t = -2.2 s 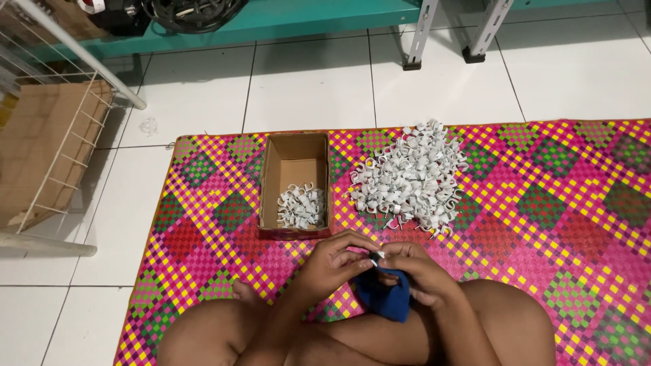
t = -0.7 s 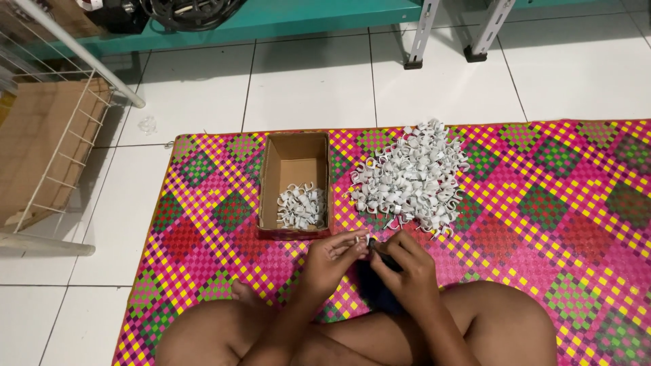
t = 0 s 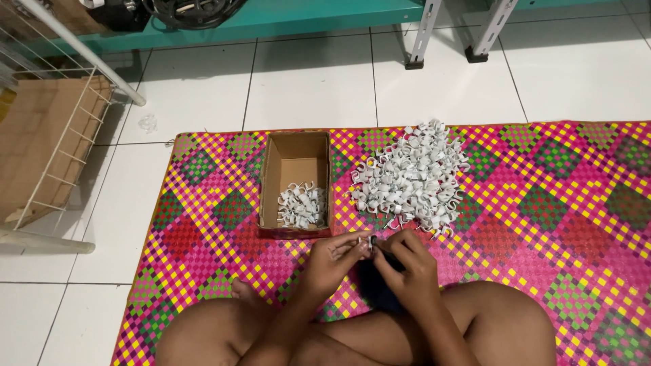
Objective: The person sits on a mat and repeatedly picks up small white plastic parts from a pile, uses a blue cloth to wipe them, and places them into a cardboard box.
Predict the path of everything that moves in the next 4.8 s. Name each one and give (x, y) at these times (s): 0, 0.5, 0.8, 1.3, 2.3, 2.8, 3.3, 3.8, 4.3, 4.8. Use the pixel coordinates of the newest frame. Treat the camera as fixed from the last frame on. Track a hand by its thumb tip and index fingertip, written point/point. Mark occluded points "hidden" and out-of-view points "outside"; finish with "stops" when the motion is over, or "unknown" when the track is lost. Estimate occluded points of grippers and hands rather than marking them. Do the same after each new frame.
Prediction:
white plastic cable clip: (366, 242) (362, 238) (363, 238) (362, 246) (357, 252) (361, 247) (363, 250) (361, 250) (357, 243) (358, 242)
left hand: (364, 252)/(371, 232) (361, 248)/(367, 234) (361, 247)/(366, 232) (355, 246)/(364, 237) (350, 251)/(354, 241) (352, 246)/(357, 240) (355, 249)/(359, 246) (352, 246)/(355, 242) (346, 241)/(352, 240) (351, 243)/(359, 242)
right hand: (376, 254)/(379, 247) (371, 262)/(374, 254) (370, 262)/(374, 258) (373, 260)/(374, 250) (367, 262)/(363, 250) (369, 263)/(368, 252) (369, 260)/(368, 249) (369, 258)/(367, 245) (370, 260)/(369, 247) (366, 263)/(365, 251)

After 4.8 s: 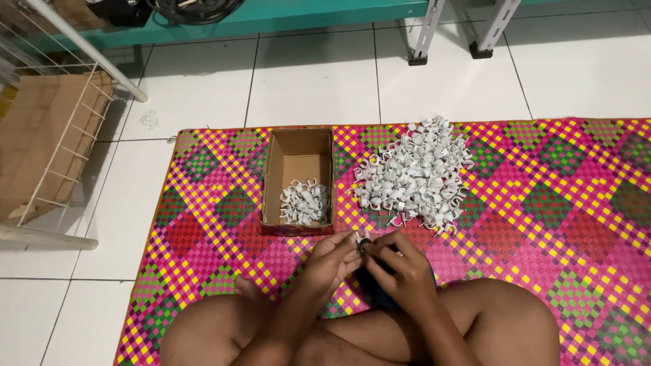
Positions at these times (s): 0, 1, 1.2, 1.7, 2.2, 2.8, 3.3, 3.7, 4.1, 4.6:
blue cloth: (384, 291) (387, 293) (387, 294) (392, 290) (399, 285) (413, 285) (378, 292) (372, 288) stops
small black hand tool: (381, 259) (386, 261) (385, 262) (386, 257) (373, 339) (407, 323) (383, 261) (384, 257) (387, 245) (385, 246)
white plastic cable clip: (359, 239) (364, 238) (363, 238) (352, 225) hidden hidden hidden hidden hidden hidden
white plastic cable clip: hidden hidden hidden hidden hidden hidden (352, 259) (364, 246) (367, 242) (369, 244)
left hand: (353, 240)/(360, 239) (356, 241)/(364, 236) (356, 242)/(366, 236) (343, 229)/(351, 222) (338, 210)/(343, 193) (365, 215)/(374, 205) (343, 258)/(350, 250) (358, 254)/(362, 235) (362, 251)/(365, 234) (363, 254)/(365, 241)
right hand: (368, 260)/(366, 248) (373, 258)/(374, 250) (372, 261)/(373, 252) (375, 257)/(376, 247) (369, 358)/(357, 355) (407, 343)/(397, 328) (374, 265)/(369, 254) (370, 258)/(368, 248) (377, 251)/(375, 244) (378, 248)/(373, 248)

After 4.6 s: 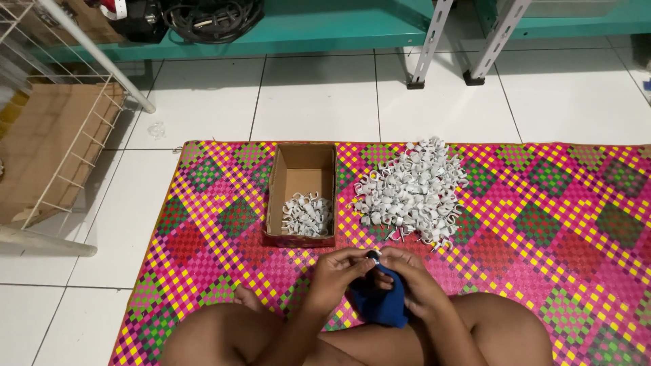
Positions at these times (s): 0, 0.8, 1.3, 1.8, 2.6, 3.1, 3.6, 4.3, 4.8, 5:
small black hand tool: (390, 259) (388, 260) (385, 261) (382, 261) (389, 260) (387, 266) (385, 272) (383, 271) (386, 268) (380, 269)
white plastic cable clip: (374, 257) (369, 254) (373, 257) (368, 252) (368, 249) (367, 251) (367, 250) (365, 251) (363, 253) (360, 255)
left hand: (368, 267)/(370, 254) (364, 260)/(367, 246) (367, 263)/(371, 250) (363, 256)/(368, 248) (362, 255)/(366, 246) (363, 254)/(366, 245) (361, 254)/(364, 247) (358, 252)/(359, 247) stops
right hand: (383, 261)/(379, 261) (376, 264)/(374, 257) (380, 264)/(377, 258) (373, 262)/(378, 250) (379, 262)/(376, 249) (375, 264)/(381, 255) (372, 274)/(375, 261) (371, 272)/(373, 259) stops

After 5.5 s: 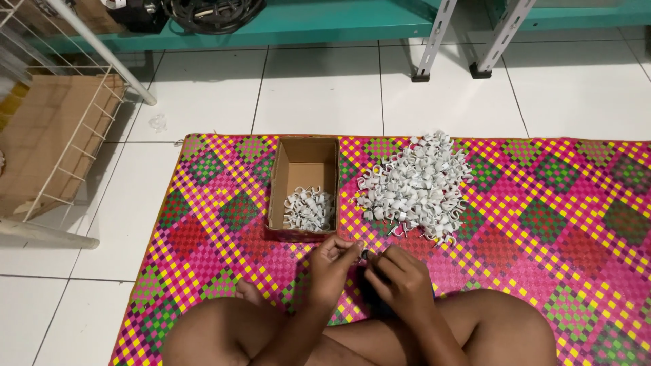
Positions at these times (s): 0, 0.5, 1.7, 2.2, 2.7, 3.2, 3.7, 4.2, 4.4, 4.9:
left hand: (358, 248)/(355, 250) (358, 249)/(351, 252) (362, 251)/(364, 237) (365, 254)/(363, 241) (366, 256)/(363, 248) (367, 259)/(367, 248) (367, 256)/(371, 247) (366, 257)/(363, 229) (366, 256)/(360, 229) (366, 258)/(370, 238)
right hand: (368, 269)/(372, 262) (367, 272)/(370, 265) (373, 263)/(377, 254) (373, 262)/(379, 254) (373, 266)/(377, 255) (376, 265)/(378, 252) (377, 264)/(383, 256) (376, 265)/(381, 257) stops

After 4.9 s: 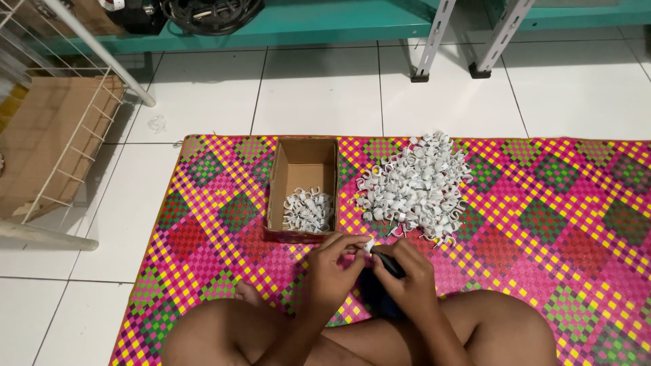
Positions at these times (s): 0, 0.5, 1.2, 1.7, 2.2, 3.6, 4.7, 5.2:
blue cloth: (384, 297) (383, 294) (386, 298) (384, 296) (385, 296) (412, 283) (380, 296) (384, 294)
small black hand tool: (389, 263) (395, 259) (390, 266) (396, 259) (397, 261) (400, 319) (383, 257) hidden
left hand: (364, 259)/(368, 239) (368, 256)/(373, 241) (365, 256)/(369, 241) (368, 261)/(371, 244) (368, 259)/(374, 249) (356, 224)/(367, 218) (366, 261)/(361, 255) (370, 266)/(372, 241)
right hand: (374, 263)/(376, 254) (380, 256)/(381, 247) (377, 266)/(377, 256) (382, 257)/(385, 247) (383, 258)/(384, 246) (404, 338)/(391, 331) (374, 264)/(374, 254) (388, 264)/(387, 262)

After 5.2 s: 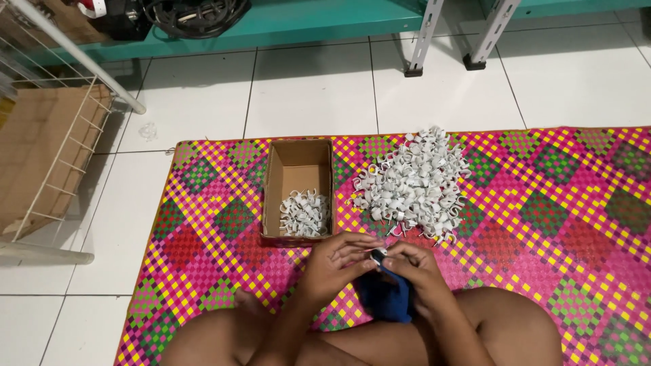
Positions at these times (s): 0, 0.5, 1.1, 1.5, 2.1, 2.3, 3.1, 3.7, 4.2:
white plastic cable clip: (378, 254) (379, 258) (370, 249) (384, 257) (371, 249) (374, 245) (375, 253) (369, 242) (369, 246)
left hand: (370, 268)/(371, 243) (371, 270)/(376, 252) (368, 262)/(367, 243) (377, 271)/(381, 254) (369, 259)/(364, 246) (369, 259)/(369, 240) (371, 266)/(374, 249) (359, 245)/(366, 234) (360, 247)/(366, 238)
right hand: (389, 265)/(387, 262) (384, 266)/(387, 265) (376, 263)/(379, 256) (391, 264)/(379, 257) (375, 262)/(381, 255) (379, 260)/(380, 257) (383, 263)/(381, 261) (387, 258)/(390, 247) (377, 261)/(381, 254)

